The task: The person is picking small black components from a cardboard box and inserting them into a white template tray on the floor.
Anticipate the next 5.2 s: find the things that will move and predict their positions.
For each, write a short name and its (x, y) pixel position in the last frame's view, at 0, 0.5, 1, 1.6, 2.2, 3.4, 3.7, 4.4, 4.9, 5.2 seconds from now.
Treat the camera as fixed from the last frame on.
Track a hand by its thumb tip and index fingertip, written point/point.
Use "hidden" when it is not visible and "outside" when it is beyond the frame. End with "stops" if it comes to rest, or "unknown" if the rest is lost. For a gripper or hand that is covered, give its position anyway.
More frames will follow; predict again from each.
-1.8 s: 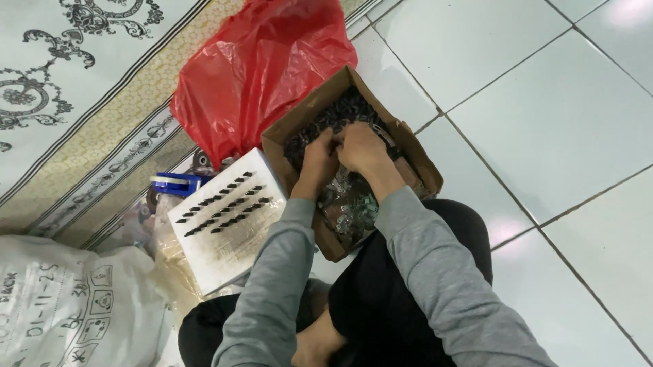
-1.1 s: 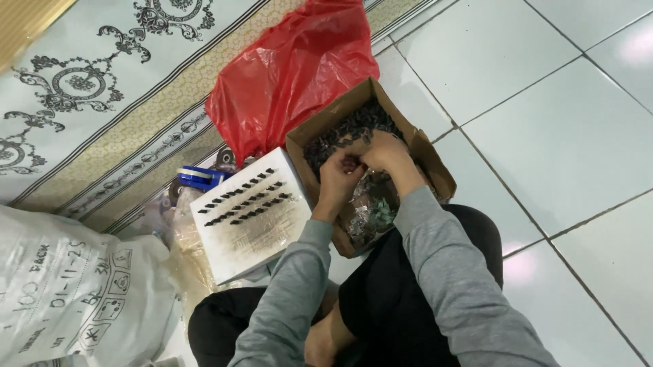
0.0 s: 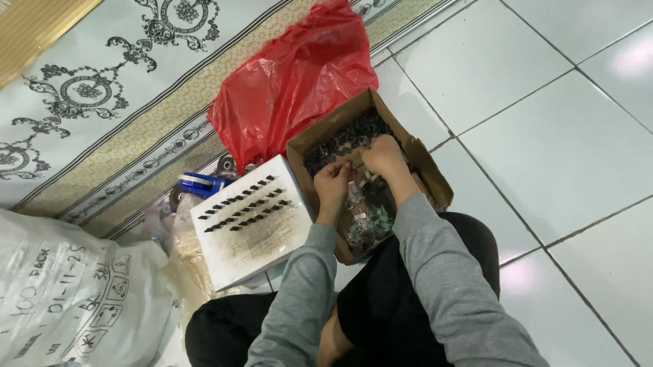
small black component: (348, 164) (353, 167) (311, 202) (249, 241) (261, 241) (209, 250) (208, 249) (192, 247) stops
left hand: (349, 164)/(350, 162) (355, 169)/(355, 167) (310, 210)/(308, 201) (240, 251)/(244, 241) (253, 247)/(253, 238) (201, 260)/(200, 255) (198, 260)/(196, 255) (189, 256)/(188, 247) (187, 257)/(186, 250) (184, 271)/(183, 257)
right hand: (362, 148)/(372, 145) (360, 158)/(367, 147) (356, 163)/(367, 150) (300, 208)/(307, 206) (257, 241)/(259, 242) (205, 255)/(208, 255) (204, 255)/(208, 254) (181, 258)/(183, 255) (181, 259)/(182, 259) (189, 253)/(187, 250)

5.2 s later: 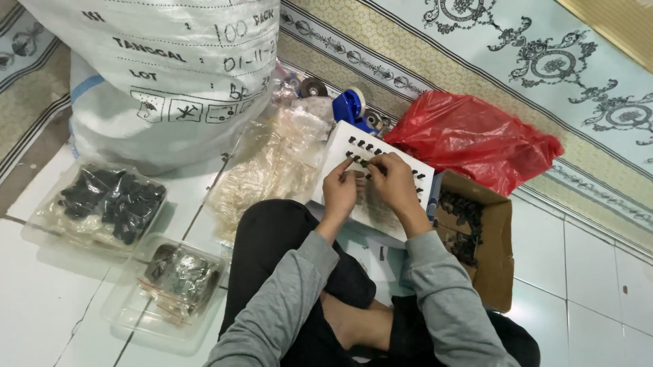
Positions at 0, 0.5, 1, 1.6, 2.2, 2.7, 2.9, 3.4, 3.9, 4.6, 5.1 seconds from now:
left hand: (353, 172)/(353, 159) (358, 186)/(359, 171) (360, 184)/(358, 169) (373, 186)/(369, 199) (445, 244)/(453, 242) (440, 225)/(439, 224) (450, 225)/(448, 227) (462, 242)/(459, 242) (476, 244)/(480, 239) (470, 240)/(468, 235) (475, 235)/(470, 238)
right hand: (371, 167)/(369, 162) (367, 173)/(367, 171) (364, 175)/(364, 171) (401, 201)/(398, 198) (463, 258)/(465, 254) (490, 248)/(484, 242) (491, 248)/(485, 240) (495, 246)/(487, 242) (492, 247)/(483, 243) (494, 243)/(487, 241) (506, 235)/(498, 232)

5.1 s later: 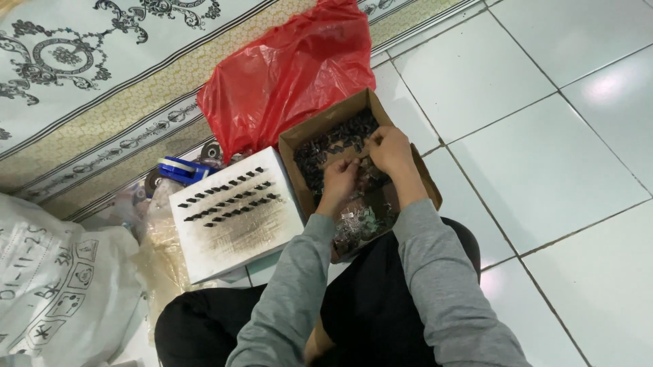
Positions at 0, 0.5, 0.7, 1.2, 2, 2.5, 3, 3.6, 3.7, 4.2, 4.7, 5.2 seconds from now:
small black component: (359, 159) (325, 185) (277, 223) (264, 240) (264, 237) (264, 240) (256, 236) (203, 226) stops
left hand: (358, 161)/(363, 165) (321, 196)/(322, 186) (270, 232)/(272, 224) (250, 253)/(254, 244) (250, 245)/(254, 239) (248, 248)/(251, 241) (239, 250)/(241, 240) (177, 266)/(167, 250) (181, 264)/(172, 247) (193, 256)/(188, 240) (195, 255)/(188, 239) (207, 257)/(209, 277)
right hand: (372, 140)/(369, 141) (354, 157)/(361, 147) (348, 167)/(351, 158) (278, 228)/(280, 218) (255, 245)/(252, 239) (253, 246)/(256, 245) (245, 246)/(248, 241) (185, 233)/(185, 230) (190, 230)/(191, 226) (195, 230)/(194, 228) (190, 234)/(185, 230) (213, 244)/(213, 239)

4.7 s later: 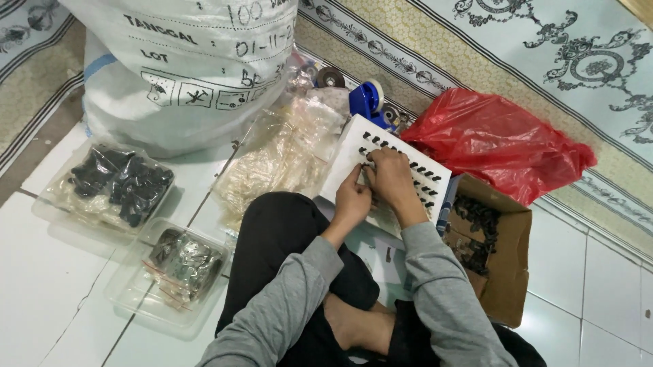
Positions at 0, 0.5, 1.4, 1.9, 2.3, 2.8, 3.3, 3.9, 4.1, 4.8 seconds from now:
small black component: hidden hidden hidden hidden (486, 241) (483, 243) (474, 241) (484, 253) (487, 257) (419, 237)
left hand: (367, 189)/(359, 167) (409, 214)/(398, 230) (473, 230)/(473, 226) (469, 216)/(469, 214) (492, 244)/(492, 245) (492, 249)/(484, 244) (484, 246)/(477, 241) (464, 256)/(462, 258) (490, 262)/(486, 257) (419, 239)/(421, 233)
right hand: (370, 168)/(370, 161) (424, 212)/(425, 207) (486, 256)/(482, 254) (493, 251)/(487, 251) (512, 255)/(507, 249) (496, 250)/(495, 247) (490, 247)/(489, 246) (480, 264)/(478, 266) (486, 257)/(483, 255) (434, 243)/(430, 242)

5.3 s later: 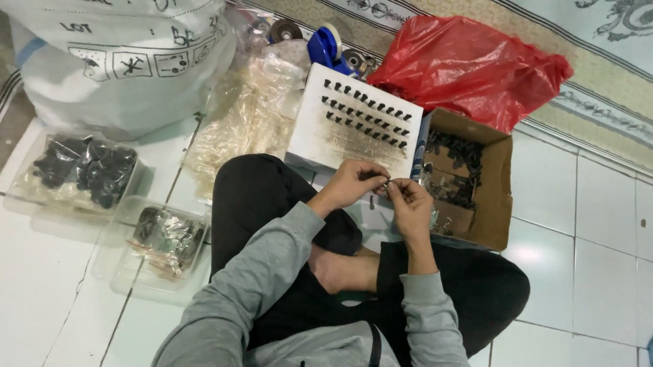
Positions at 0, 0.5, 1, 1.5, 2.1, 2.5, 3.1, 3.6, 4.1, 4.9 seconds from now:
small black component: (387, 181) (382, 155) (323, 111) stops
small clear plastic bag: hidden hidden hidden hidden hidden hidden (236, 106) (235, 108) (264, 111) (381, 234)
left hand: (385, 180)/(388, 175) (380, 154)/(383, 149) (302, 120)/(301, 102) (307, 128)/(306, 107) (311, 124)/(305, 106) (342, 128)/(339, 144) (244, 133)/(217, 126) (206, 130)/(203, 124) (246, 119)/(243, 117) (379, 255)/(381, 233)
right hand: (390, 183)/(389, 184) (386, 157)/(385, 156) (325, 105)/(325, 102) (319, 109)/(320, 108) (322, 109)/(324, 104) (410, 165)/(413, 159) (437, 195)/(437, 193) (431, 196)/(432, 194) (422, 192)/(422, 187) (389, 250)/(383, 241)

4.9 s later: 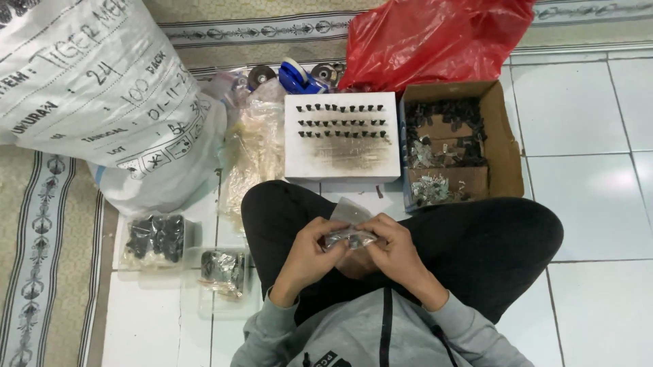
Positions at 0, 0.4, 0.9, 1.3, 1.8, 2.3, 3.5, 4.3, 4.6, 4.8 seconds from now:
small clear plastic bag: (350, 226) (368, 215) (376, 204) (368, 206) (372, 192) (374, 181) (373, 190) (369, 205) (377, 197) (373, 193)
left hand: (349, 245)/(350, 225) (365, 222)/(370, 225) (366, 211)/(371, 208) (372, 204)/(376, 212) (373, 213)/(362, 188) (364, 200)/(365, 190) (362, 205)/(360, 198) (363, 193)/(361, 184) (368, 206)/(363, 188) (366, 204)/(365, 193)
right hand: (364, 237)/(355, 231) (379, 229)/(379, 213) (390, 220)/(385, 213) (390, 208)/(386, 198) (376, 219)/(381, 183) (384, 204)/(382, 196) (388, 205)/(392, 193) (377, 207)/(373, 187) (377, 216)/(384, 181) (379, 205)/(403, 178)

